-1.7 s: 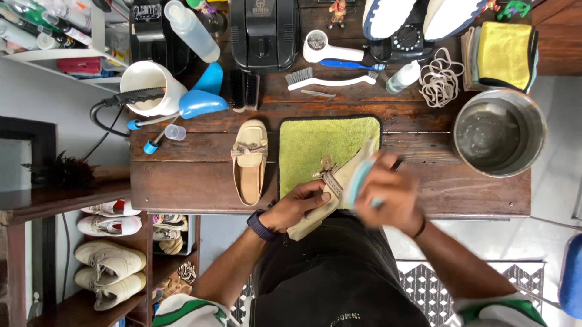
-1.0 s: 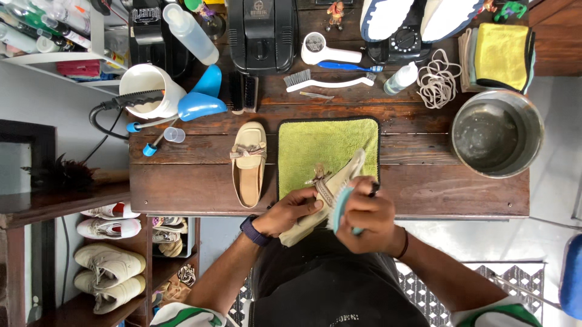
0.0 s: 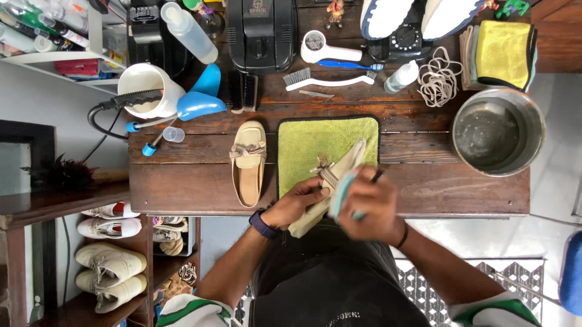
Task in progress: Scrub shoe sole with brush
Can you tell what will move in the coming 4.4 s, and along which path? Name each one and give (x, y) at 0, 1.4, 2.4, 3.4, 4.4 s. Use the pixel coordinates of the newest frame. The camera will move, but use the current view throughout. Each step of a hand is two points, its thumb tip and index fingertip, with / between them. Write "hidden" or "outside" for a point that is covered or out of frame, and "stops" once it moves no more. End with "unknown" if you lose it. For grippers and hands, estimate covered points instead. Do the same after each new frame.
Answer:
beige loafer with bow: (329, 186) (334, 164) (335, 174) (311, 187) (311, 157)
teal scrub brush: (342, 195) (329, 213) (359, 202) (350, 198) (363, 194)
left hand: (332, 188)/(337, 189) (334, 161)/(337, 161) (325, 168)/(340, 167) (292, 173)/(310, 176) (300, 153)/(309, 157)
right hand: (343, 196)/(353, 212) (329, 213)/(339, 224) (363, 198)/(378, 216) (343, 183)/(350, 195) (364, 175)/(366, 189)

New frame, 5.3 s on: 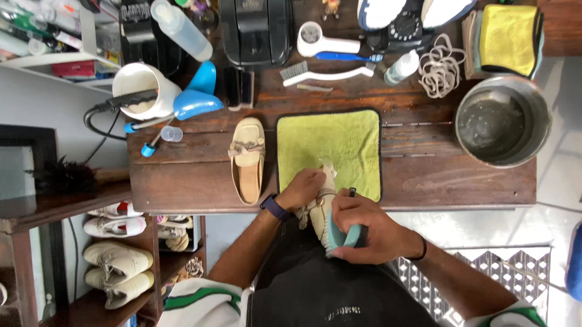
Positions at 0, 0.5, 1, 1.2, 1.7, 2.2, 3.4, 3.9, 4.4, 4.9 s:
beige loafer with bow: (322, 207) (322, 202) (320, 204) (319, 207) (320, 200) (324, 176) (331, 172) (333, 186) (337, 186) (327, 191)
teal scrub brush: (335, 232) (339, 197) (328, 212) (325, 218) (333, 181) (318, 216) (325, 215) (343, 193) (330, 226) (349, 188)
left hand: (324, 176)/(321, 193) (319, 173)/(317, 188) (321, 174)/(317, 188) (321, 176)/(316, 188) (321, 174)/(326, 181) (324, 158)/(324, 168) (335, 155)/(329, 169) (336, 156)/(334, 169) (340, 162)/(330, 179) (337, 163)/(325, 180)
right hand: (332, 241)/(350, 228) (331, 203)/(351, 206) (324, 203)/(343, 210) (323, 212)/(342, 217) (331, 182)/(343, 188) (317, 212)/(341, 218) (320, 226)/(340, 228) (340, 202)/(359, 210) (338, 232)/(363, 238) (343, 202)/(368, 215)

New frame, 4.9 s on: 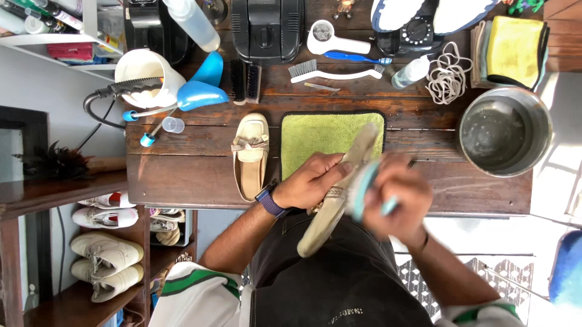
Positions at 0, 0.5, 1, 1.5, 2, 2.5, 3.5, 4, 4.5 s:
beige loafer with bow: (337, 193) (348, 176) (334, 194) (322, 212) (315, 218) (309, 220) (308, 223) (314, 216) (315, 207)
teal scrub brush: (363, 191) (342, 214) (343, 220) (375, 167) (365, 176) (354, 193) (352, 195) (366, 168) (344, 194)
left hand: (349, 165)/(335, 181) (350, 154)/(342, 172) (348, 169)/(328, 187) (346, 186)/(327, 201) (341, 195)/(318, 204) (341, 198)/(316, 206) (340, 196)/(317, 207) (340, 187)/(323, 201) (336, 180)/(319, 194)
right hand: (357, 204)/(381, 219) (338, 217)/(366, 232) (343, 221)/(369, 234) (367, 175)/(387, 191) (368, 174)/(385, 189) (357, 190)/(377, 202) (353, 193)/(375, 207) (358, 180)/(373, 193) (342, 194)/(361, 208)

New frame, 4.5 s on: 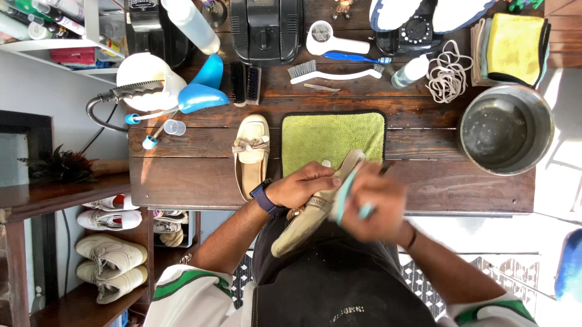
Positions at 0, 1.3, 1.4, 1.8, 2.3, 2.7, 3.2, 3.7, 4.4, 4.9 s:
beige loafer with bow: (316, 207) (300, 212) (303, 212) (306, 205) (317, 192) (316, 191) (317, 193) (321, 148) (334, 153) (341, 153)
teal scrub brush: (346, 194) (338, 202) (361, 165) (355, 164) (333, 196) (348, 167) (334, 194) (389, 166) (362, 167) (364, 171)
left hand: (338, 180)/(321, 194) (332, 184)/(313, 196) (332, 188)/(312, 197) (337, 175)/(321, 190) (337, 161)/(328, 177) (335, 156)/(325, 173) (335, 162)/(328, 173) (315, 159)/(330, 158) (322, 184)/(306, 185) (329, 149)/(333, 163)
right hand: (344, 194)/(362, 209) (340, 199)/(360, 211) (358, 173)/(376, 187) (349, 173)/(364, 186) (333, 192)/(354, 206) (343, 176)/(361, 192) (334, 193)/(356, 209) (400, 148)/(407, 171) (344, 163)/(351, 136) (344, 172)/(354, 142)

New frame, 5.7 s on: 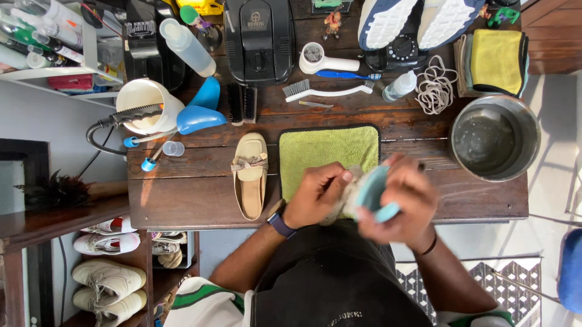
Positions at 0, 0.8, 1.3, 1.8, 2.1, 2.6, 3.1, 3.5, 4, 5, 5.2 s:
beige loafer with bow: (344, 193) (344, 195) (342, 198) (331, 198) (332, 197) (339, 177) (338, 177) (341, 179) (340, 179) (338, 173) (336, 184)
teal scrub brush: (371, 191) (373, 180) (372, 173) (349, 196) (355, 190) (360, 186) (349, 194) (361, 184) (362, 175) (349, 194) (360, 167)
left hand: (349, 173)/(346, 191) (352, 168)/(345, 188) (349, 169)/(341, 189) (340, 172)/(334, 191) (339, 174)/(332, 192) (338, 189)/(334, 200) (336, 187)/(334, 197) (336, 188)/(335, 200) (333, 189)/(331, 200) (336, 182)/(332, 191) (336, 172)/(334, 185)
right hand: (355, 209)/(383, 212) (360, 201)/(382, 209) (361, 189)/(383, 197) (349, 200)/(370, 207) (358, 190)/(376, 198) (353, 196)/(372, 205) (353, 193)/(368, 201) (362, 184)/(375, 194) (367, 170)/(376, 183) (356, 188)/(371, 199) (357, 177)/(370, 186)

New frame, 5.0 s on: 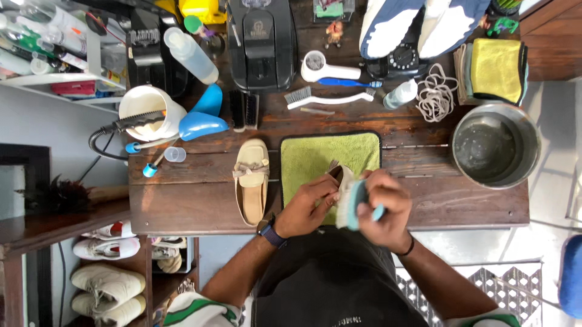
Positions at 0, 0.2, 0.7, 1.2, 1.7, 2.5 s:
beige loafer with bow: (340, 183) (338, 195) (335, 200) (328, 203) (326, 197) (329, 166)
teal scrub brush: (352, 204) (363, 178) (359, 161) (345, 181) (335, 206) (376, 190)
left hand: (339, 192)/(335, 202) (339, 183)/(337, 195) (339, 156)/(341, 170) (337, 153)/(339, 166) (334, 154)/(338, 166) (325, 182)/(335, 189)
right hand: (359, 198)/(374, 209) (360, 188)/(372, 196) (353, 178)/(365, 184) (345, 191)/(359, 193) (337, 212)/(351, 214) (390, 173)/(387, 189)

